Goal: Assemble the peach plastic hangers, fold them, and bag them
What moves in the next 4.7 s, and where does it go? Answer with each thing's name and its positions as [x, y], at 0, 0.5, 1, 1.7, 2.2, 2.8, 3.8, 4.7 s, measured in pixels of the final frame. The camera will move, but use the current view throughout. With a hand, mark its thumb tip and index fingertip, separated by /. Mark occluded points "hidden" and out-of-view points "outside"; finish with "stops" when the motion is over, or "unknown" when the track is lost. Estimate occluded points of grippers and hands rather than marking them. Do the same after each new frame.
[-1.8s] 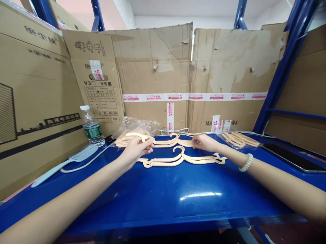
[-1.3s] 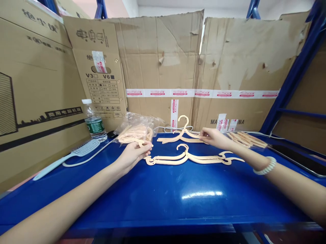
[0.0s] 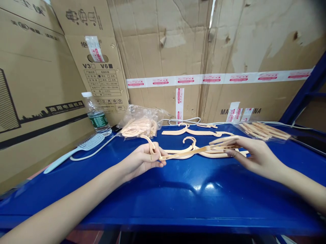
peach plastic hanger: [207, 148] [200, 147] [202, 128] [197, 147] [197, 148] [198, 146] stops
peach hanger end piece: [151, 145] [147, 144] [144, 137] [148, 152] [151, 152] [153, 152] stops
left hand: [165, 156]/[159, 156] [163, 154]/[153, 154] [155, 138]/[153, 139] [146, 155]/[142, 157] [146, 157]/[144, 158] [151, 155]/[159, 151] [148, 151]/[147, 153] [152, 151]/[153, 154]
right hand: [227, 151]/[223, 149] [224, 154]/[220, 152] [224, 146]/[220, 144] [220, 161]/[219, 159] [223, 161]/[225, 161] [236, 165]/[222, 147] [244, 161]/[231, 151] [240, 152]/[233, 150]

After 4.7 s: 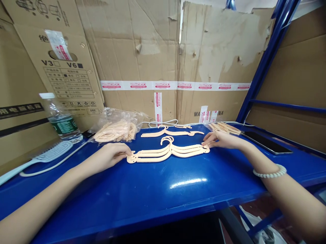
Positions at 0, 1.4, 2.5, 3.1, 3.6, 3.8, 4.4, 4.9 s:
peach hanger end piece: hidden hidden hidden [185, 127] [183, 126] [183, 126] [154, 129] [129, 136]
left hand: [129, 155]/[130, 158] [128, 153]/[131, 155] [129, 155]/[132, 153] [129, 154]/[133, 154] [129, 154]/[134, 153] [130, 154]/[135, 153] [162, 135]/[161, 134] [142, 136]/[137, 143]
right hand: [206, 148]/[201, 146] [205, 140]/[202, 141] [209, 146]/[204, 142] [199, 133]/[197, 132] [185, 127]/[186, 124] [186, 128]/[186, 126] [164, 126]/[168, 123] [172, 125]/[174, 127]

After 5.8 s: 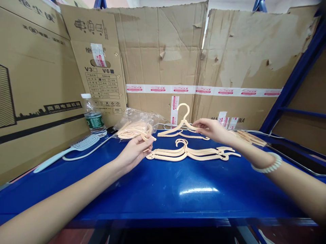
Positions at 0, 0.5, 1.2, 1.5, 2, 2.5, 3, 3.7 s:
peach plastic hanger: [183, 124] [198, 139] [195, 146] [189, 149] [189, 136] [189, 146] [189, 155] [189, 153]
peach hanger end piece: [145, 136] [148, 141] [150, 146] [147, 147] [143, 144] [153, 159] [147, 161] [147, 157]
left hand: [156, 139]/[151, 140] [158, 147]/[154, 145] [159, 154]/[154, 151] [155, 156]/[150, 151] [156, 148]/[150, 148] [169, 191]/[178, 194] [169, 188]/[178, 192] [170, 181]/[173, 176]
right hand: [196, 130]/[194, 129] [208, 146]/[204, 145] [208, 149]/[204, 148] [205, 153]/[200, 153] [203, 150]/[199, 148] [206, 153]/[202, 152] [209, 164]/[206, 165] [205, 158]/[196, 146]

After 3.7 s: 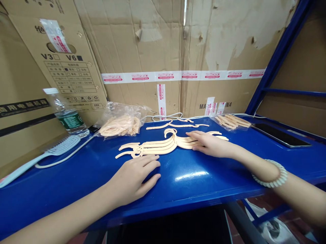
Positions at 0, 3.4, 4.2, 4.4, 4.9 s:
peach hanger end piece: [185, 121] [185, 121] [184, 120] [184, 120] [169, 127]
left hand: [158, 174]/[161, 169] [143, 206]/[159, 212] [160, 181]/[169, 186] [160, 181]/[168, 186] [164, 152]/[165, 144]
right hand: [193, 146]/[185, 135] [201, 118]/[195, 118] [189, 122]/[190, 120] [190, 122]/[192, 122] [177, 124]/[179, 130]

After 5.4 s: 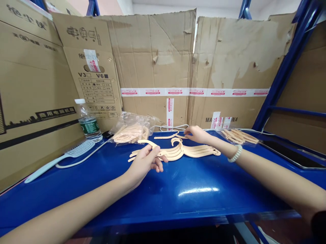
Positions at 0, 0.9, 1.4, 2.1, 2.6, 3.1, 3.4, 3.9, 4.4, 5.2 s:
peach plastic hanger: [176, 135] [190, 125] [191, 141] [190, 146] [185, 150] [184, 144] [187, 135] [183, 148] [183, 154] [184, 151]
peach hanger end piece: [152, 144] [138, 144] [141, 145] [141, 147] [139, 148] [138, 147] [135, 148] [141, 163] [139, 165] [140, 156]
left hand: [164, 146]/[159, 153] [152, 145]/[149, 146] [150, 149]/[145, 151] [152, 155]/[151, 152] [150, 158]/[145, 155] [150, 151]/[142, 151] [150, 149]/[143, 151] [164, 197]/[175, 205] [168, 190]/[173, 165] [170, 174]/[170, 154]
right hand: [185, 137]/[183, 138] [203, 138]/[203, 136] [202, 146]/[198, 145] [201, 149]/[198, 148] [200, 153]/[195, 153] [198, 154]/[193, 151] [197, 151]/[195, 147] [197, 156]/[195, 155] [199, 160]/[195, 156] [188, 155]/[187, 143]

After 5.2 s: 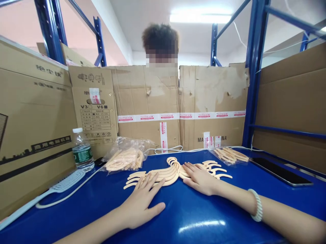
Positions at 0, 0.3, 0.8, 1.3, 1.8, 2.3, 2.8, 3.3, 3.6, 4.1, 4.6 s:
peach hanger end piece: [133, 185] [133, 186] hidden hidden hidden hidden [139, 183] [138, 183] [138, 183] [138, 183] [142, 184]
right hand: [183, 180]/[182, 166] [183, 180]/[182, 166] [207, 153]/[205, 153] [195, 176]/[191, 168] [193, 180]/[190, 167] [192, 178]/[189, 167] [195, 170]/[192, 161] [205, 161]/[203, 161] [206, 161]/[205, 161] [206, 164]/[205, 166] [200, 174]/[199, 175]

